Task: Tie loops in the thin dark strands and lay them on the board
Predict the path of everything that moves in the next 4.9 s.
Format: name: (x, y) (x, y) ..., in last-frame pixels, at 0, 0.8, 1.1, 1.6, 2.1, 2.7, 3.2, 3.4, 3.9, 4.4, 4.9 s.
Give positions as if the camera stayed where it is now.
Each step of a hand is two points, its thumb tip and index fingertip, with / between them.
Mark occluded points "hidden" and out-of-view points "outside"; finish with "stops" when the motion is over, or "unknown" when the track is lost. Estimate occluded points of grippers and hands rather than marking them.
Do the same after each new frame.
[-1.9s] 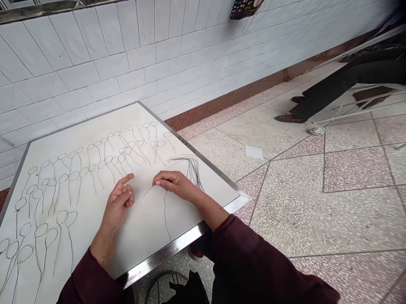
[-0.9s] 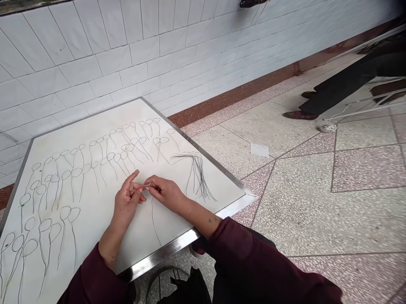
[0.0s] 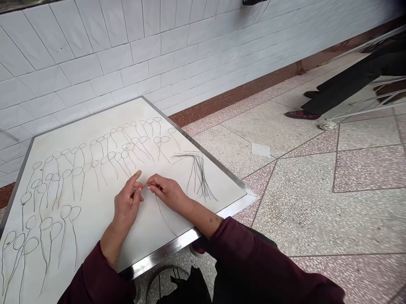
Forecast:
thin dark strand: (155, 197) (150, 186) (146, 185) (151, 197) (151, 197) (150, 197) (142, 189) stops

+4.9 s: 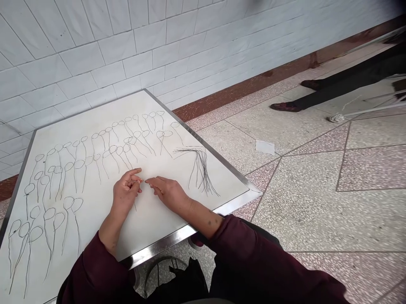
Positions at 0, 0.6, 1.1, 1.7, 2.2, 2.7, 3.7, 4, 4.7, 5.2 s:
thin dark strand: (142, 182) (142, 181) (143, 180) (146, 177) (143, 182) (146, 182) (156, 190) (155, 189) (159, 187) (164, 187)
left hand: (140, 181)/(140, 171) (136, 179)/(135, 169) (136, 178)/(134, 168) (130, 175)/(128, 166) (131, 176)/(128, 167) (144, 179)/(141, 166) (144, 181)/(143, 169) (145, 183)/(145, 171) (141, 181)/(141, 167) (136, 176)/(138, 166)
right hand: (155, 185)/(146, 183) (158, 183)/(150, 183) (159, 183)/(151, 183) (167, 178)/(160, 180) (155, 185)/(153, 182) (148, 184)/(144, 180) (151, 181)/(147, 183) (152, 181)/(146, 182) (155, 176)/(149, 177) (159, 173)/(154, 174)

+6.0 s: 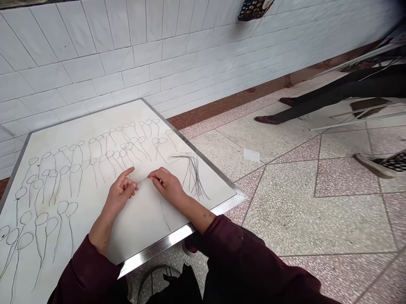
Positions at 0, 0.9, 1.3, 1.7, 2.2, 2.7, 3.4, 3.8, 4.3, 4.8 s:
thin dark strand: (159, 191) (157, 186) (189, 164) (189, 164) (192, 162) hidden hidden hidden hidden hidden
thin dark strand with loop: (70, 225) (70, 225) (70, 225) (70, 225) (70, 225) (70, 225) (70, 225) (80, 215) (112, 210) (134, 188)
left hand: (136, 183)/(134, 169) (134, 179)/(131, 168) (134, 180)/(132, 169) (135, 181)/(133, 171) (136, 183)/(134, 173) (127, 200)/(131, 190) (71, 227)/(63, 211) (86, 211)/(73, 197) (119, 201)/(112, 187) (132, 178)/(132, 169)
right hand: (153, 178)/(148, 178) (154, 175)/(152, 175) (187, 159)/(185, 160) (188, 159)/(186, 157) (194, 155)/(191, 154) (153, 180)/(149, 180) (146, 183)/(141, 182) (139, 189)/(134, 189) (124, 196)/(117, 189) (141, 171)/(137, 170)

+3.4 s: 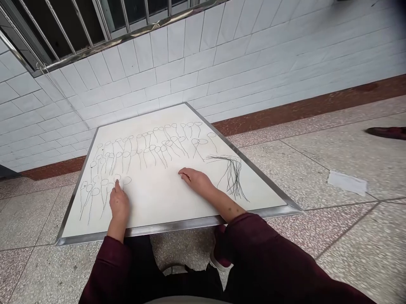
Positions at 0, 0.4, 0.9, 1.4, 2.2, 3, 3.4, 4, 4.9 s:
thin dark strand with loop: (126, 185) (132, 182) (160, 179) (176, 170) (188, 174) (195, 176) (195, 170) (191, 171) (186, 174)
left hand: (123, 191)/(119, 180) (133, 184)/(127, 172) (162, 178)/(156, 169) (174, 164)/(173, 159) (178, 166)/(178, 157) (178, 173)/(180, 162) (167, 163)/(166, 156) (171, 169)/(172, 157) (174, 166)/(170, 156)
right hand: (183, 175)/(179, 174) (176, 177)/(172, 178) (166, 176)/(161, 170) (181, 161)/(178, 160) (181, 161)/(180, 166) (182, 169)/(179, 173) (187, 161)/(183, 164) (185, 163)/(181, 165) (178, 167)/(174, 168)

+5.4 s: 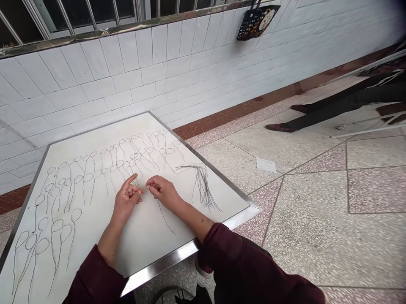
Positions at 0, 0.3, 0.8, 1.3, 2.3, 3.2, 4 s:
thin dark strand with loop: (155, 198) (152, 196) (144, 189) (142, 188) (143, 179) (143, 188) (140, 188)
left hand: (142, 190)/(136, 174) (141, 189)/(136, 174) (141, 189)/(136, 175) (139, 189)/(135, 175) (123, 182)/(124, 174) (139, 189)/(138, 178) (137, 189)/(138, 177)
right hand: (148, 187)/(147, 188) (146, 190)/(145, 187) (146, 188)/(144, 191) (146, 188)/(146, 190) (154, 180)/(152, 181) (148, 190)/(145, 190) (146, 192)/(141, 189)

